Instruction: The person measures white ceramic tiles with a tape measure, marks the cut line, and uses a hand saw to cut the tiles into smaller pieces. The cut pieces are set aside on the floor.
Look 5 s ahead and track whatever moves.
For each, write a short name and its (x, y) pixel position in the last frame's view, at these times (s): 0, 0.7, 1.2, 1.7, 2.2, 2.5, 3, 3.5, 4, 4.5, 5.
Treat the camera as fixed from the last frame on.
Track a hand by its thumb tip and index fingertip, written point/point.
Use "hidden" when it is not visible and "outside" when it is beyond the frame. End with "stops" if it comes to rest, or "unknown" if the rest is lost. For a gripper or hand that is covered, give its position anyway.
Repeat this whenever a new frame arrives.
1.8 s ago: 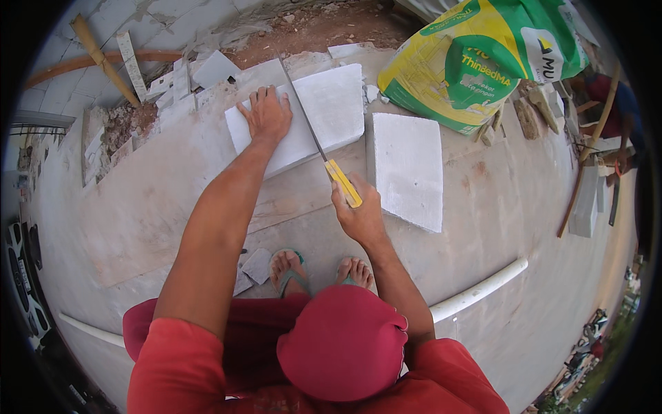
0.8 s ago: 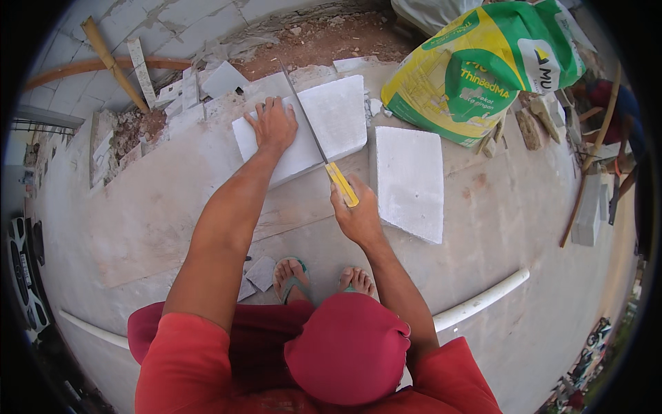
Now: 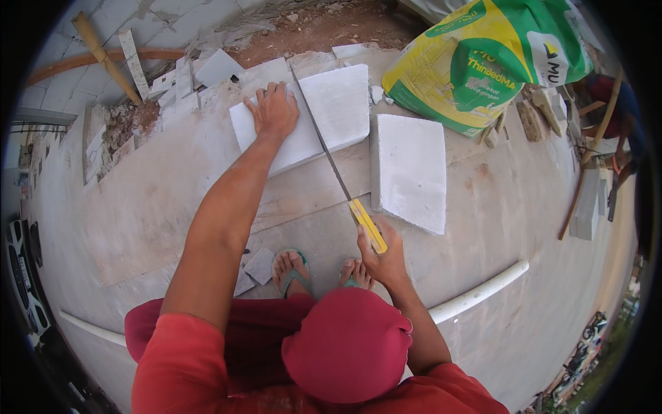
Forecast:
hand saw with yellow handle: (335, 171) (334, 166) (339, 182) (342, 192) (344, 197) (333, 153) (332, 162) (337, 175) (338, 182) (342, 188) (343, 192)
right hand: (359, 225)/(365, 225) (353, 229)/(361, 223) (359, 242)/(365, 236) (363, 255)/(368, 248) (363, 260)/(366, 252) (346, 202)/(354, 202) (350, 222)/(356, 219) (358, 236)/(363, 231) (358, 244)/(363, 233) (363, 248)/(368, 242) (364, 255)/(368, 248)

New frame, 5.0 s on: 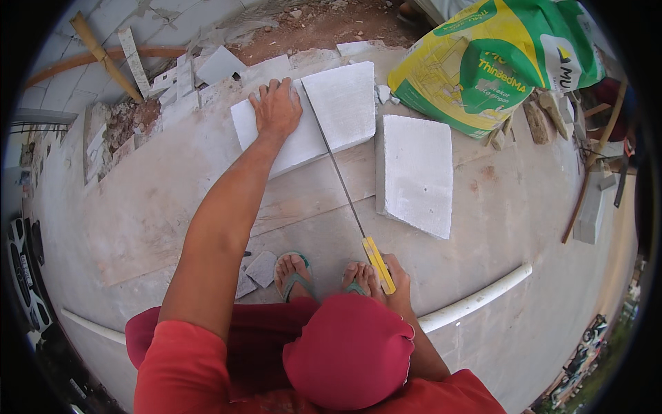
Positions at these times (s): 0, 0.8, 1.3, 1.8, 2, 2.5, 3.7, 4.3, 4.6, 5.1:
hand saw with yellow handle: (348, 196) (335, 155) (339, 171) (345, 186) (345, 188) (340, 173) (352, 202) (349, 197) (347, 189) (350, 199)
right hand: (368, 261)/(372, 253) (351, 213)/(358, 208) (356, 235)/(363, 235) (366, 249)/(370, 240) (368, 247)/(372, 240) (362, 235)/(367, 229) (381, 278)/(384, 271) (371, 259)/(374, 253) (368, 248)/(373, 247) (370, 263)/(376, 259)

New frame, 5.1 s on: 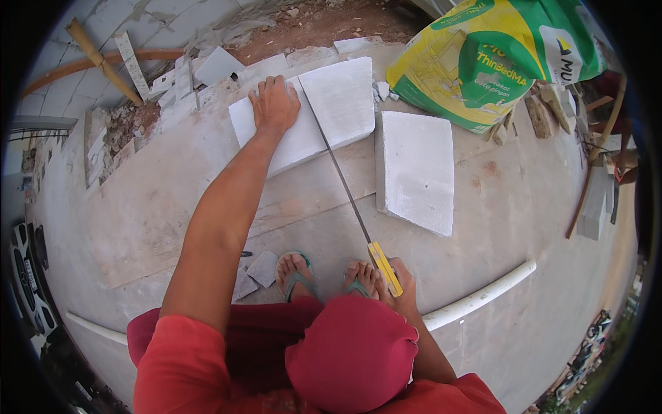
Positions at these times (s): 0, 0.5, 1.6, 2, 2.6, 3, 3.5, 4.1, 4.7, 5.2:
hand saw with yellow handle: (350, 197) (353, 199) (337, 159) (340, 172) (337, 148) (337, 149) (338, 148) (343, 182) (351, 192) (347, 185)
left hand: (290, 88)/(281, 84) (289, 86)/(280, 83) (296, 83)/(288, 75) (293, 83)/(286, 78) (299, 84)/(292, 76) (300, 83)/(293, 78) (300, 84)/(293, 76) (293, 82)/(285, 76) stops
right hand: (371, 261)/(377, 258) (377, 267)/(384, 263) (358, 221)/(364, 214) (362, 235)/(367, 232) (353, 203)/(359, 199) (351, 206)/(360, 203) (352, 203)/(359, 198) (363, 241)/(369, 234) (373, 252)/(377, 248) (368, 244)/(374, 239)

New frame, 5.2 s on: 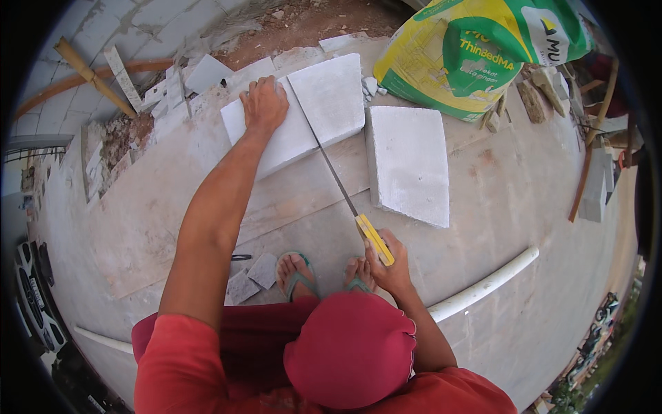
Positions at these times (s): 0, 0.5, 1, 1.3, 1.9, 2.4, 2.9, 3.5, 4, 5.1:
hand saw with yellow handle: (339, 182) (333, 166) (328, 149) (344, 196) (329, 151) (326, 146) (328, 153) (342, 195) (344, 194) (372, 220)
square white block: (269, 130) (272, 130) (274, 129) (268, 130) (274, 128) (270, 130) (272, 128) (268, 129) (268, 128) (278, 157)
left hand: (281, 87)/(275, 83) (283, 85)/(276, 81) (286, 83)/(278, 78) (279, 85)/(271, 79) (283, 82)/(276, 76) (283, 81)/(276, 75) (283, 85)/(276, 79) (278, 84)/(271, 80) (277, 82)/(271, 80) (295, 114)/(276, 109)
right hand: (364, 239)/(370, 234) (357, 227)/(364, 226) (351, 209)/(357, 206) (373, 260)/(378, 257) (350, 209)/(356, 207) (342, 199)/(350, 194) (348, 210)/(355, 208) (366, 259)/(370, 250) (367, 256)/(372, 250) (376, 254)/(380, 242)

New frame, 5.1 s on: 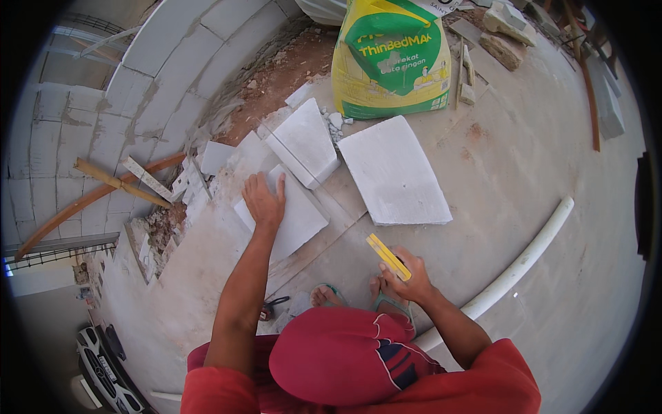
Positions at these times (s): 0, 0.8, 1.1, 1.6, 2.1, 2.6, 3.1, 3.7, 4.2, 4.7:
hand saw with yellow handle: (370, 239) (341, 247) (331, 235) (330, 226) (329, 219) (445, 231) (481, 217) (468, 199) (463, 208) (463, 208)
square white block: (281, 213) (272, 223) (272, 221) (281, 224) (285, 225) (284, 227) (272, 212) (265, 222) stops
small tapered white block: (304, 143) (304, 143) (304, 143) (304, 143) (304, 143) (304, 143) (304, 143) (304, 143) (313, 138) (262, 150)
left hand: (282, 175)/(266, 176) (281, 238)/(252, 208) (281, 238)/(249, 210) (284, 243)/(254, 213) (285, 243)/(259, 215) (289, 248)/(269, 212) (246, 213)/(243, 220) (238, 209)/(228, 208) (337, 174)/(334, 136) (288, 153)/(270, 131)
right hand: (383, 268)/(385, 256) (386, 303)/(390, 288) (374, 287)/(378, 275) (362, 269)/(365, 259) (357, 261)/(364, 255) (469, 294)/(474, 283) (466, 276)/(480, 261) (451, 267)/(460, 253) (403, 257)/(405, 245) (415, 261)/(421, 251)

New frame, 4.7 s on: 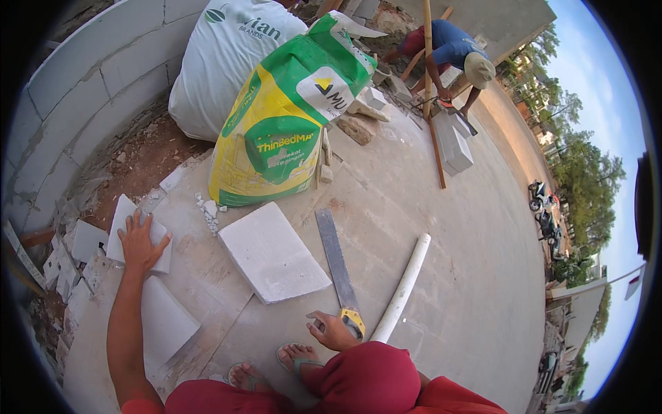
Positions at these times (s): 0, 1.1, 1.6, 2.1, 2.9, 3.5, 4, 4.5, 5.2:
square white block: (165, 321) (165, 321) (165, 321) (165, 321) (165, 321) (170, 266) (182, 221) stops
small tapered white block: (139, 235) (136, 240) (131, 251) (102, 215) (112, 203) stops
large white block with slanted end: (272, 254) (272, 254) (272, 254) (272, 254) (272, 254) (271, 254) (279, 260) (287, 270) (280, 287)
left hand: (167, 240)/(147, 215) (116, 195)/(106, 207) (112, 210)/(114, 214) (68, 201)/(69, 221) (108, 316)/(89, 318) (159, 273)/(136, 277) (160, 235)/(146, 232) (251, 267)/(238, 251) (251, 260)/(232, 251)
right hand: (309, 326)/(310, 316) (296, 328)/(298, 321) (294, 329)/(295, 323) (298, 328)/(298, 323) (315, 301)/(321, 301) (297, 280)/(309, 259) (301, 288)/(316, 271) (307, 294)/(326, 279) (315, 336)/(324, 314)

